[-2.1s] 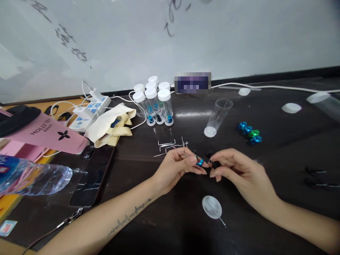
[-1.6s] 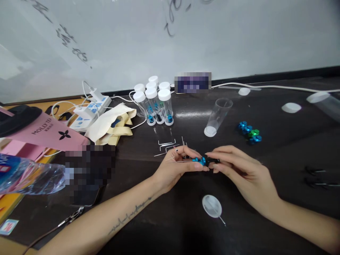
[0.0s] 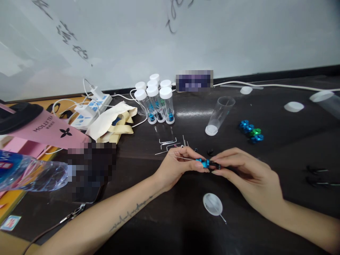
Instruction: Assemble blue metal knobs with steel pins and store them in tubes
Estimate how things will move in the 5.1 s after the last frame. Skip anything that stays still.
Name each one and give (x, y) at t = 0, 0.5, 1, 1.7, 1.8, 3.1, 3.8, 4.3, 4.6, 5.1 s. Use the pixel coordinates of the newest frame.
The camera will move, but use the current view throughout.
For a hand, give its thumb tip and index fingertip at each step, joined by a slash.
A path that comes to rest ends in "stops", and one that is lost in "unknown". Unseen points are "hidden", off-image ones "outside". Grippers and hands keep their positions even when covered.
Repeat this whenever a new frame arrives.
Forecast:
left hand: (206, 166)/(202, 160) (207, 170)/(201, 161) (208, 172)/(202, 163) (209, 172)/(202, 164) (209, 173)/(202, 164) (205, 166)/(202, 159) stops
right hand: (216, 171)/(215, 166) (215, 168)/(213, 163) (214, 166)/(216, 158) (216, 166)/(219, 161) (216, 167)/(219, 161) (215, 167)/(215, 161) stops

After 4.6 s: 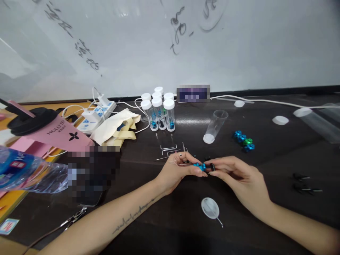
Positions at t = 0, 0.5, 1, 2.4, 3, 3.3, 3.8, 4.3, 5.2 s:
left hand: (204, 172)/(198, 164) (204, 172)/(198, 164) (204, 172)/(198, 163) (207, 177)/(201, 166) (207, 179)/(202, 168) (208, 178)/(201, 169) (207, 174)/(200, 166) (203, 169)/(198, 163) (205, 173)/(200, 165)

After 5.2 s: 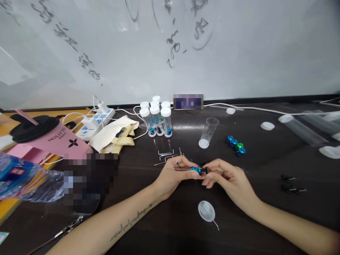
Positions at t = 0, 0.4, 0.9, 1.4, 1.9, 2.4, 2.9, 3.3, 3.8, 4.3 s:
open clear plastic tube with white base: (208, 132) (208, 132) (208, 132) (208, 132) (208, 132) (208, 132) (184, 123) (178, 125) stops
left hand: (200, 176)/(195, 168) (196, 170)/(192, 165) (197, 171)/(193, 166) (198, 171)/(193, 167) (199, 173)/(194, 167) (200, 174)/(194, 169) (200, 174)/(194, 169) (199, 172)/(193, 167) (197, 169)/(192, 165) (201, 180)/(195, 170)
right hand: (206, 171)/(205, 170) (208, 169)/(203, 161) (214, 164)/(210, 159) (216, 162)/(212, 159) (219, 158)/(220, 151) (208, 147)/(219, 133) (182, 133)/(181, 126) (191, 134)/(189, 127) (213, 174)/(205, 159) (212, 178)/(204, 171)

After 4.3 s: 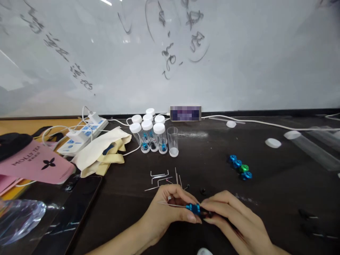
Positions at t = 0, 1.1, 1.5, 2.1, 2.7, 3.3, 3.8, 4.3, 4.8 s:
left hand: (199, 224)/(191, 205) (197, 216)/(190, 203) (198, 220)/(190, 204) (196, 214)/(190, 202) (198, 215)/(190, 204) (198, 219)/(191, 205) (195, 211)/(189, 202) (196, 211)/(190, 202) (199, 216)/(192, 202)
right hand: (213, 216)/(203, 208) (209, 217)/(204, 199) (211, 212)/(204, 205) (210, 211)/(203, 203) (207, 213)/(202, 201) (208, 212)/(203, 207) (210, 210)/(204, 205) (210, 213)/(203, 200) (210, 214)/(204, 205)

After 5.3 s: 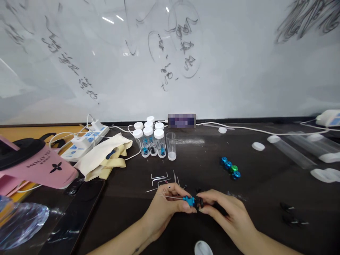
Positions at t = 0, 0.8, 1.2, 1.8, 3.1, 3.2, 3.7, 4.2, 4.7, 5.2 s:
blue metal knob with steel pin and black screw end: (191, 201) (188, 197) (185, 192) (188, 196) (190, 200) (190, 199) (190, 199) (191, 199) (190, 200) (192, 204)
left hand: (194, 209)/(188, 198) (190, 202)/(185, 195) (186, 195)/(181, 190) (190, 202)/(185, 193) (191, 204)/(186, 197) (191, 204)/(186, 198) (191, 203)/(186, 197) (192, 204)/(187, 198) (192, 205)/(186, 197) (195, 211)/(188, 200)
right hand: (203, 206)/(198, 199) (203, 204)/(197, 188) (213, 198)/(200, 188) (204, 204)/(198, 194) (202, 206)/(199, 200) (202, 207)/(199, 198) (206, 206)/(199, 197) (205, 206)/(198, 197) (200, 210)/(197, 196) (202, 208)/(195, 201)

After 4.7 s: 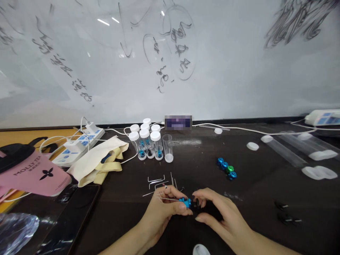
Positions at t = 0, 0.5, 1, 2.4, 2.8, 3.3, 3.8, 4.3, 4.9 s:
left hand: (190, 207)/(183, 200) (192, 214)/(185, 203) (190, 210)/(184, 201) (190, 211)/(182, 200) (191, 212)/(185, 203) (190, 212)/(184, 202) (188, 207)/(182, 198) stops
right hand: (197, 213)/(194, 198) (199, 210)/(192, 203) (204, 208)/(195, 202) (199, 214)/(194, 196) (201, 210)/(196, 203) (201, 209)/(196, 202) (204, 209)/(194, 193) (208, 210)/(194, 197) (220, 221)/(194, 196)

